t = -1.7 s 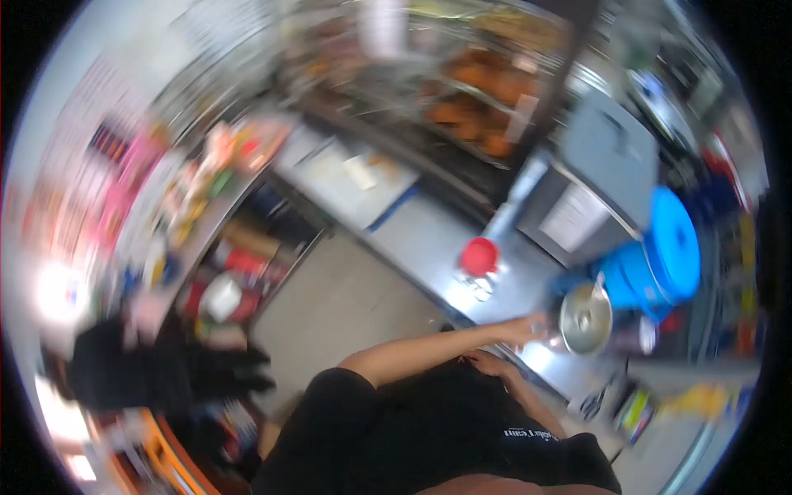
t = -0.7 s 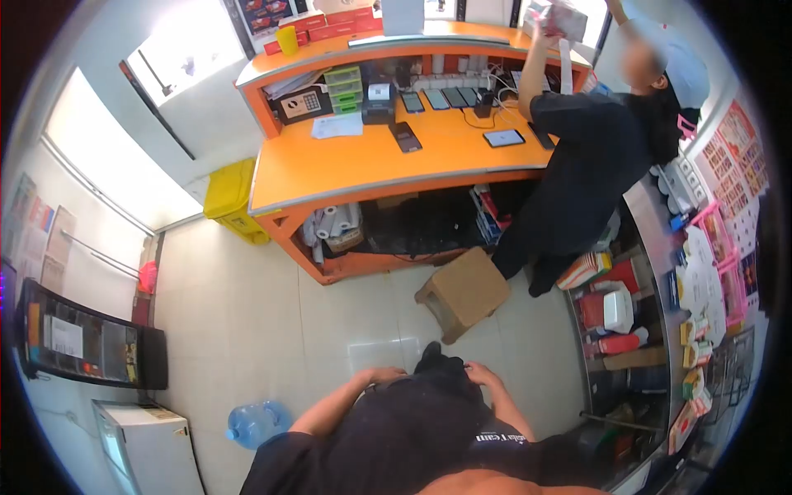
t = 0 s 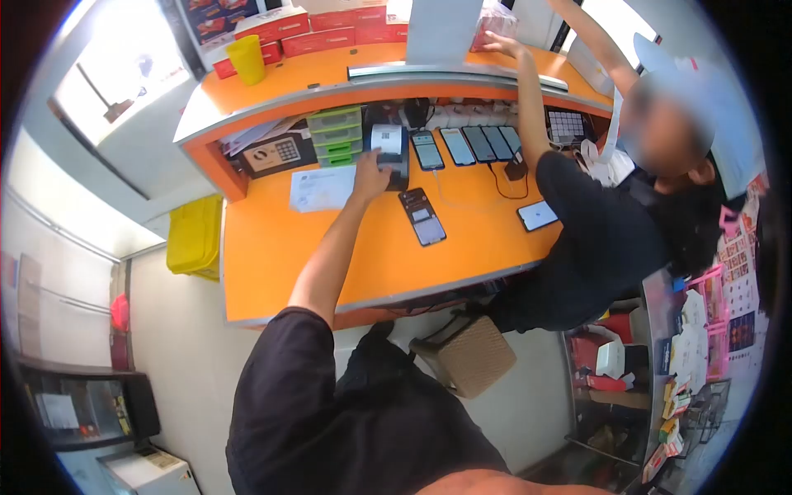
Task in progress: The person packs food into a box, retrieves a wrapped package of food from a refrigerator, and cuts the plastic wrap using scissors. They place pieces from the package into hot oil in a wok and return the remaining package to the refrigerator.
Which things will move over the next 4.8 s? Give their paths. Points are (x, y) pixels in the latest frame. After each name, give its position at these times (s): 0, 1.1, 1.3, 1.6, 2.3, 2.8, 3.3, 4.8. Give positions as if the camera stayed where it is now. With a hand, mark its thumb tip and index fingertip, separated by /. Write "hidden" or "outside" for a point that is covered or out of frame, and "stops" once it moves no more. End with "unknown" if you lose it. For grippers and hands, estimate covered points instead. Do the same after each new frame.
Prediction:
long white paper receipt: (386, 139) (380, 147) (380, 148) (381, 148) (382, 149) (382, 149) (392, 116) outside
left hand: (390, 169)/(381, 153) (371, 162)/(366, 145) (371, 162)/(366, 145) (371, 162)/(367, 146) (371, 163)/(367, 146) (372, 165)/(367, 147) (384, 122)/(381, 118) outside
right hand: (461, 418)/(460, 414) (424, 390)/(423, 389) (423, 385)/(422, 384) (427, 382)/(427, 381) (429, 382)/(428, 381) (425, 385)/(423, 384) (424, 387)/(423, 385) outside

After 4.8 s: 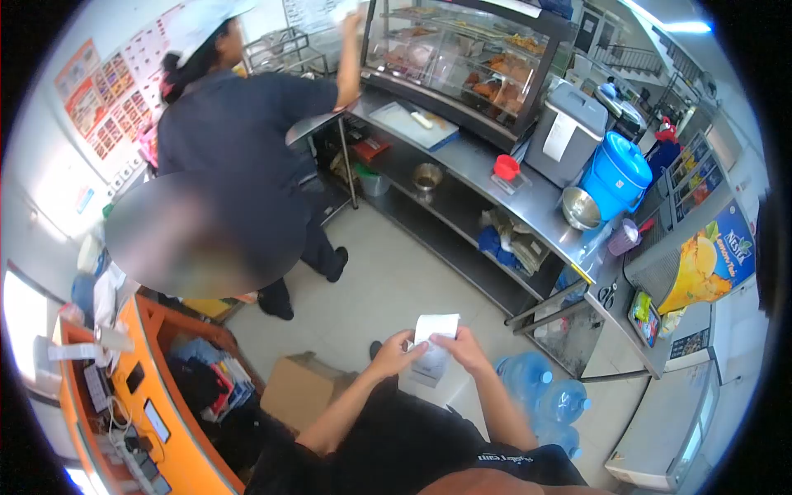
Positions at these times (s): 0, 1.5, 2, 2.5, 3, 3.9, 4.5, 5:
long white paper receipt: (432, 343) (449, 45) (470, 33) (472, 30) (472, 36) (461, 20) stops
left hand: (426, 345)/(424, 342) (446, 1)/outside outside outside outside (468, 12)/(460, 1) (323, 217)/(326, 230) (254, 211)/(254, 215)
right hand: (433, 336)/(428, 330) (446, 57)/(443, 60) (457, 42)/(455, 47) (471, 27)/(474, 28) (464, 30)/(463, 31) (462, 85)/(460, 89) (396, 138)/(395, 142) (385, 207)/(389, 212)

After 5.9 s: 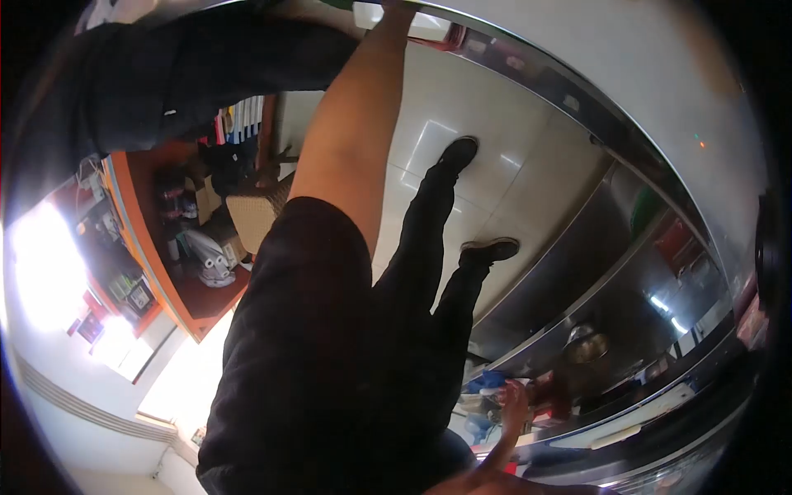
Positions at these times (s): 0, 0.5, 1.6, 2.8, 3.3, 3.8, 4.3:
red and white takeaway box: (402, 22) (385, 62) outside hidden hidden hidden hidden
left hand: outside (382, 60)/(400, 60) outside unknown
right hand: (511, 386)/(508, 382) (508, 394)/(506, 386) outside outside outside outside outside

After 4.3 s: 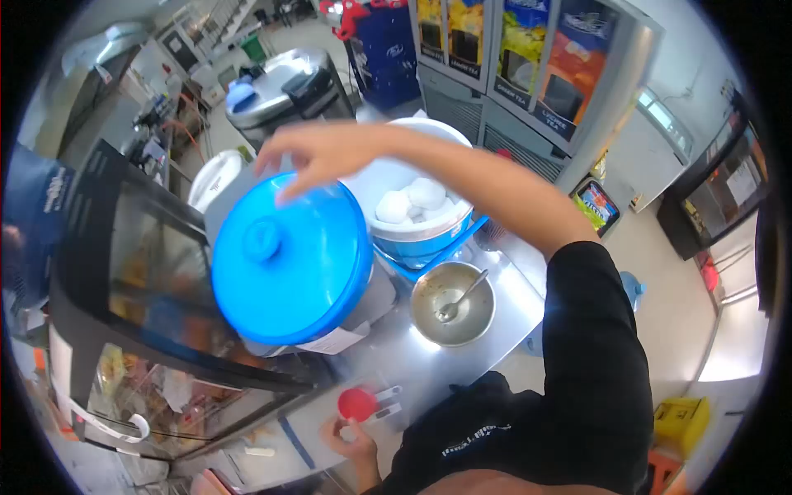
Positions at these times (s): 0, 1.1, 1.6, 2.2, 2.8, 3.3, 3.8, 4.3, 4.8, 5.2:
round blue lid: (292, 257) (292, 257) (292, 257) (351, 182) (400, 150) (415, 179) stops
white wrapped rice portion: (426, 193) (401, 175) (390, 338) (331, 379) outside outside outside outside outside outside
left hand: (350, 423)/(336, 420) (388, 408)/(375, 404) (385, 347)/(370, 315) (326, 382)/(325, 360) (282, 480)/(286, 454) outside outside outside outside outside
right hand: (298, 208)/(278, 181) (417, 184)/(397, 173) (293, 207)/(267, 172) (342, 154)/(328, 129) (391, 140)/(382, 119) outside outside outside outside outside

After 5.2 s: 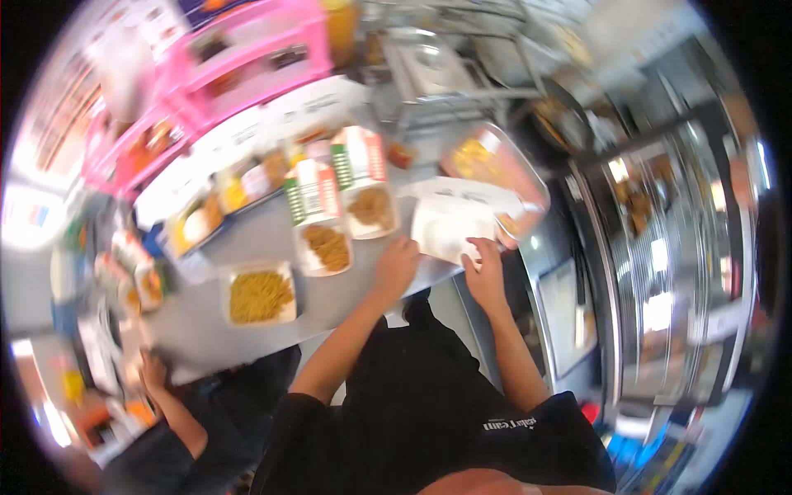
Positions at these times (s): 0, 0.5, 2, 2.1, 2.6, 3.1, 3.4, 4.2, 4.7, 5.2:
red and white takeaway box: (455, 223) (445, 204) hidden hidden hidden hidden hidden hidden hidden hidden
left hand: (420, 260)/(414, 253) (447, 270)/(433, 248) outside outside outside unknown
right hand: (465, 258)/(470, 242) (493, 406)/(498, 400) outside outside outside unknown

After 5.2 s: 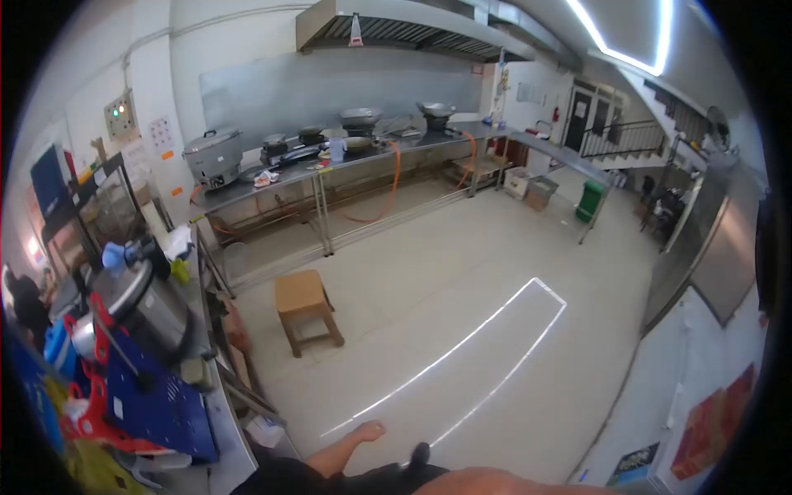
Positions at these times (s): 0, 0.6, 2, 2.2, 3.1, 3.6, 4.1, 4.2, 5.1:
small fine-mesh skimmer: hidden hidden (401, 122) (401, 122) (398, 119) (411, 107) (370, 97) (362, 102) (356, 118)
left hand: (388, 435)/(383, 434) (355, 338)/(352, 339) (385, 145)/(384, 148) (383, 144)/(384, 148) (391, 132)/(387, 129) (400, 134)/(396, 134) (402, 130)/(398, 132) (403, 134)/(400, 136) (403, 184)/(405, 189)
right hand: (469, 483)/(469, 487) (441, 266)/(441, 268) (402, 132)/(401, 135) (400, 132)/(400, 134) (403, 126)/(403, 127) (412, 115)/(412, 117) (390, 101)/(393, 104) (383, 102)/(387, 104) (372, 112)/(375, 110)

